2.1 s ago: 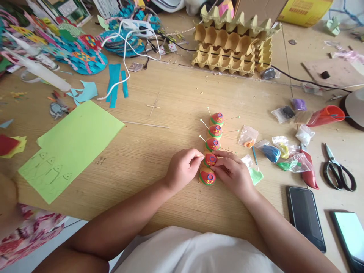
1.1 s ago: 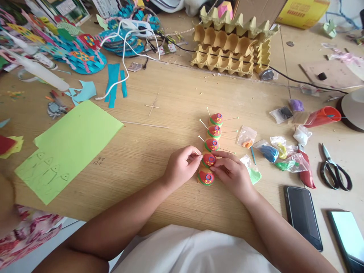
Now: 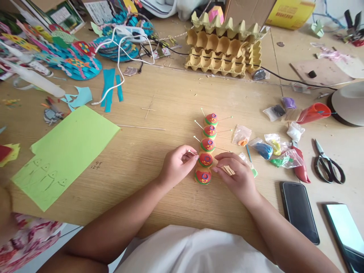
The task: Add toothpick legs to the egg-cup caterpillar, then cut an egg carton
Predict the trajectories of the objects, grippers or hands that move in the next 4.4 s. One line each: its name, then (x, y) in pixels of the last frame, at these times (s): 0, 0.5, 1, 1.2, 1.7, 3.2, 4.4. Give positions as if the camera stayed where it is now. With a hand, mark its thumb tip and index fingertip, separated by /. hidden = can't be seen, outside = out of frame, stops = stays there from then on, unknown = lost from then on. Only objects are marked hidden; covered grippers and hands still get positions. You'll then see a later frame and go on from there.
left hand: (198, 156)/(197, 155) (196, 156)/(194, 149) (196, 157)/(195, 149) (197, 158)/(196, 148) (196, 156)/(193, 145) (193, 155)/(193, 155) (192, 156)/(193, 146)

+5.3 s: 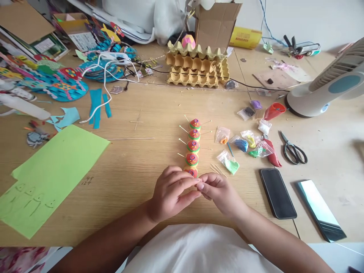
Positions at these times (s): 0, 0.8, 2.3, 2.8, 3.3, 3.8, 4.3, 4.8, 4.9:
left hand: (199, 189)/(201, 181) (191, 178)/(196, 176) (195, 183)/(194, 184) (194, 184)/(195, 182) (194, 184)/(194, 184) (187, 179)/(194, 179) (190, 179)/(194, 183) (189, 179)/(193, 178) (192, 181)/(194, 181)
right hand: (197, 184)/(197, 189) (207, 174)/(195, 182) (200, 184)/(200, 184) (198, 185)/(196, 187) stops

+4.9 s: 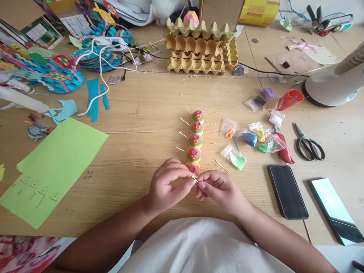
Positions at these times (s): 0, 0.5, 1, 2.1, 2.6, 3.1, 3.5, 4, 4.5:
white-tipped toothpick: (196, 180) (211, 166) (209, 159) (217, 158) (214, 160) (216, 156) (211, 149) stops
left hand: (193, 179)/(195, 179) (180, 163)/(182, 166) (181, 162)/(183, 168) (176, 153)/(172, 140) (179, 152)/(175, 140) (182, 154)/(186, 140) (185, 154)/(198, 140) (186, 151)/(202, 144) (189, 151)/(202, 145)
right hand: (198, 183)/(196, 185) (211, 168)/(210, 170) (208, 160)/(208, 165) (219, 152)/(219, 154) (216, 155)/(217, 157) (217, 154)/(220, 155) (211, 148)/(214, 150) stops

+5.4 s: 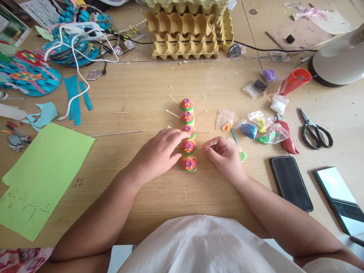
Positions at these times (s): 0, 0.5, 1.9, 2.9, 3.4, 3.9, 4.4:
white-tipped toothpick: (205, 146) (204, 146) (203, 146) (202, 148) (203, 147) (203, 148) (198, 140)
red and green egg-cup caterpillar: (188, 133) (188, 132) (188, 132) (189, 132) (189, 132) (188, 132) (183, 125)
left hand: (179, 151)/(192, 138) (182, 150)/(194, 140) (183, 151)/(194, 144) (183, 151)/(196, 140) (183, 151)/(196, 140) (183, 151)/(196, 139) (177, 143)/(191, 132)
right hand: (204, 146)/(206, 148) (202, 147)/(204, 147) (200, 148)/(200, 148) (199, 150)/(199, 150) (201, 149)/(199, 148) (200, 150)/(198, 146) (209, 150)/(212, 129)

